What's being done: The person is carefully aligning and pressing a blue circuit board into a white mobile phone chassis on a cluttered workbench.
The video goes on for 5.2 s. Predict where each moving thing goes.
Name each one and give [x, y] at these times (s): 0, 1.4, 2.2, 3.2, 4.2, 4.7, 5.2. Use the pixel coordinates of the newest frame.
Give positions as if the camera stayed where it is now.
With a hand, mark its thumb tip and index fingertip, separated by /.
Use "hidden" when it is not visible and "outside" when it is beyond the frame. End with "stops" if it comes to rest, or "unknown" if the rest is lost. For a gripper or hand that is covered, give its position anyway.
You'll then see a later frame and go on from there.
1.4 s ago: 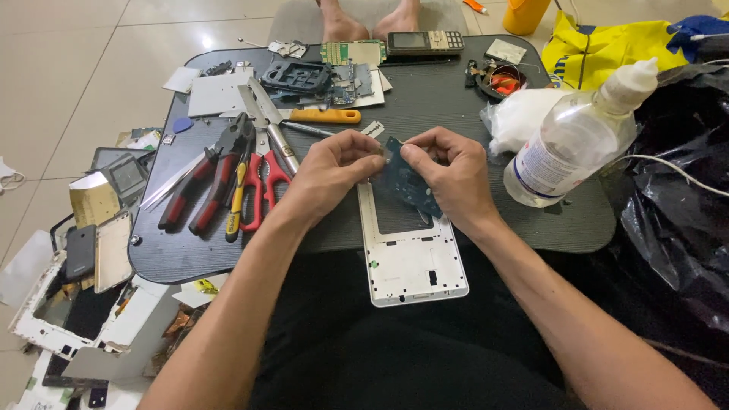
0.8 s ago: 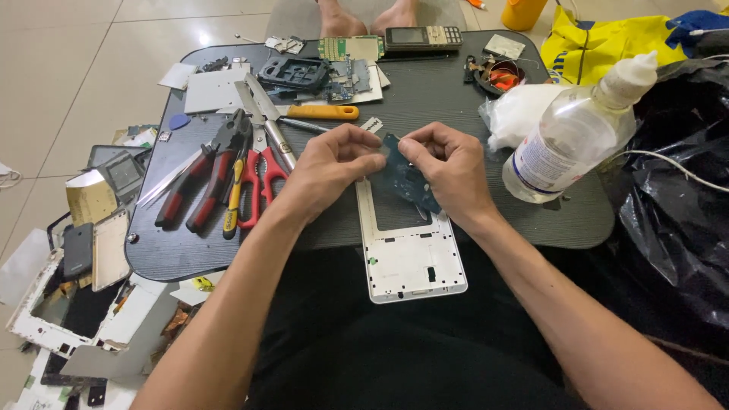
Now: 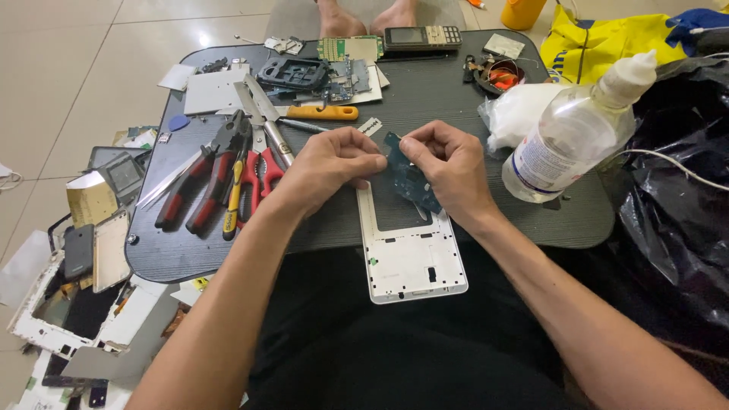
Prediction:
left hand: [382, 164]/[381, 153] [383, 163]/[386, 164] [383, 161]/[388, 159] [383, 165]/[384, 167] [388, 163]/[384, 170] stops

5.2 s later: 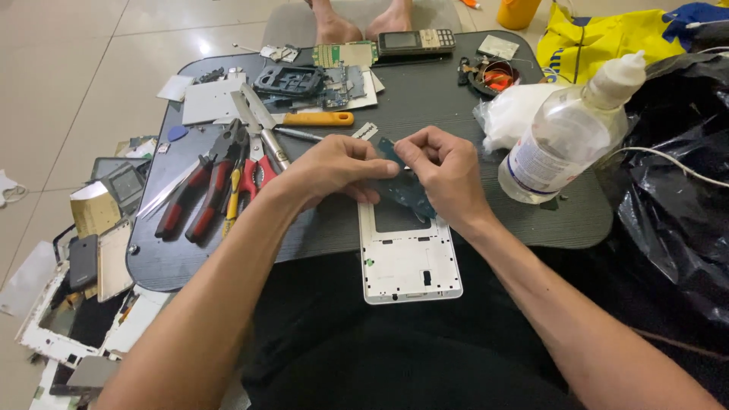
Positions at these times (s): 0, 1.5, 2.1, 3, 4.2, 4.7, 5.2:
blue circuit board: [402, 182] [378, 182] [378, 184] [381, 183] [380, 183] [381, 173] [385, 168]
small piece of tan tape: hidden hidden [372, 156] [374, 152] [370, 154] [356, 181] [341, 208]
left hand: [392, 169]/[384, 176] [365, 145]/[368, 140] [374, 157]/[371, 144] [377, 150]/[376, 141] [377, 161]/[373, 140] [348, 138]/[354, 133] [312, 128]/[322, 120]
right hand: [400, 145]/[398, 153] [385, 170]/[383, 160] [386, 170]/[386, 160] [387, 168]/[387, 158] [388, 167]/[390, 157] [385, 161]/[385, 150] [390, 154]/[390, 145]

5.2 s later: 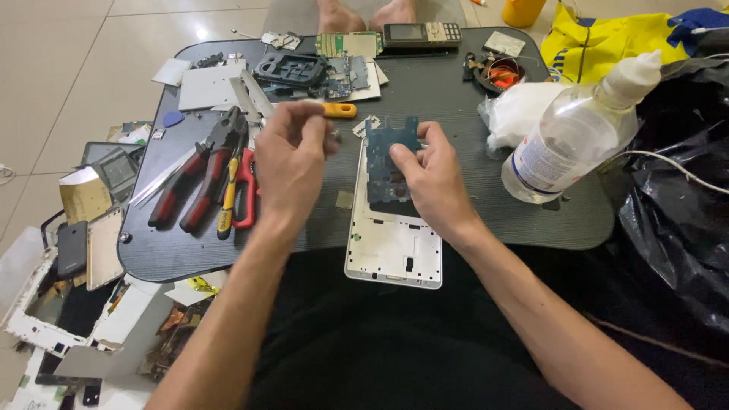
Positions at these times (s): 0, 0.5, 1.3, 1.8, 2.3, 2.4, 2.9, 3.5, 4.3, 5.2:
small piece of tan tape: [344, 199] hidden hidden hidden hidden hidden hidden [364, 161] [364, 160] hidden
left hand: [317, 117]/[327, 109] [341, 202]/[344, 189] [371, 143]/[358, 131] [371, 150]/[366, 140] [369, 151]/[366, 140] [371, 145]/[361, 142] [371, 144]/[361, 144] [362, 156]/[362, 145] [366, 152]/[363, 143] [377, 145]/[365, 146]
right hand: [395, 146]/[395, 137] [397, 150]/[397, 138] [393, 148]/[388, 143] [391, 152]/[386, 144] [388, 151]/[383, 145] [391, 152]/[384, 146] [389, 151]/[384, 145] [380, 155]/[375, 148] [362, 175]/[367, 142] [368, 173]/[372, 141]

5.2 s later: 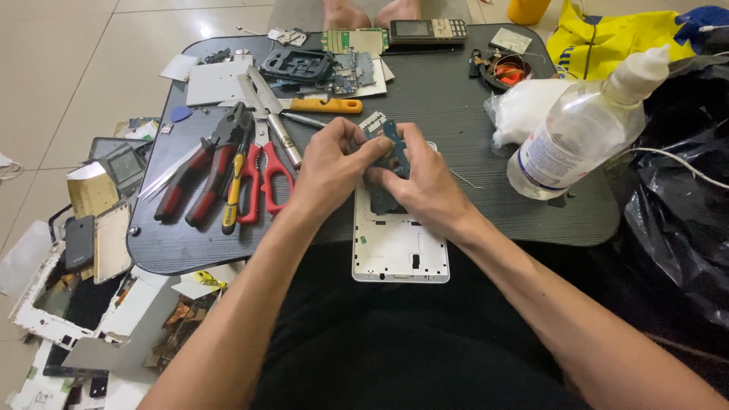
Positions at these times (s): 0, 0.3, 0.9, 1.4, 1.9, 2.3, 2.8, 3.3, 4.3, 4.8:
small piece of tan tape: hidden hidden hidden hidden hidden hidden hidden [387, 159] [378, 144] [377, 141]
left hand: [380, 141]/[369, 142] [388, 144]/[368, 145] [387, 129]/[369, 143] [401, 144]/[373, 148] [390, 133]/[372, 151] [386, 134]/[370, 151] [387, 130]/[364, 152] [388, 146]/[372, 147] [377, 135]/[376, 137] [372, 133]/[378, 139]

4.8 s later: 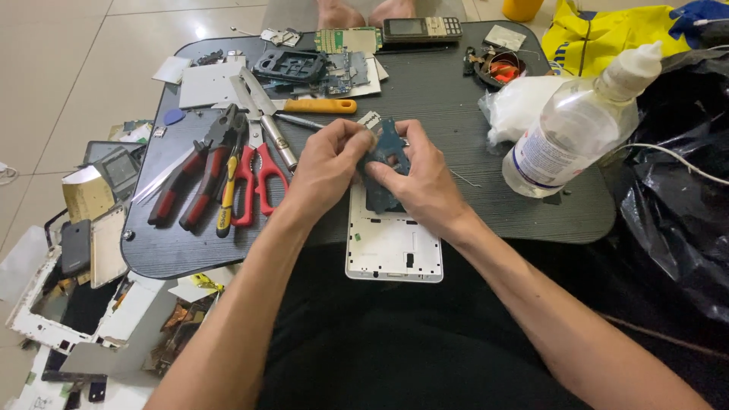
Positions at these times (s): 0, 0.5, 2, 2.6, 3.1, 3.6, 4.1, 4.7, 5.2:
blue circuit board: [384, 165] [384, 165] [382, 166] [383, 169] [403, 158] [406, 161] [405, 162] stops
small piece of tan tape: [373, 141] [371, 137] [355, 131] hidden hidden hidden hidden hidden hidden
left hand: [367, 133]/[373, 139] [364, 130]/[366, 133] [357, 128]/[359, 125] [349, 124]/[355, 121] [378, 144]/[373, 146] [376, 136]/[370, 142] [372, 139]/[367, 144] [353, 133]/[357, 136] [365, 148]/[374, 140]
right hand: [371, 164]/[380, 134] [378, 150]/[382, 134] [381, 137]/[376, 140] [380, 144]/[378, 145] [397, 140]/[406, 129] [398, 141]/[406, 134] [397, 142]/[407, 136] [401, 138]/[411, 133] [394, 141]/[405, 134]

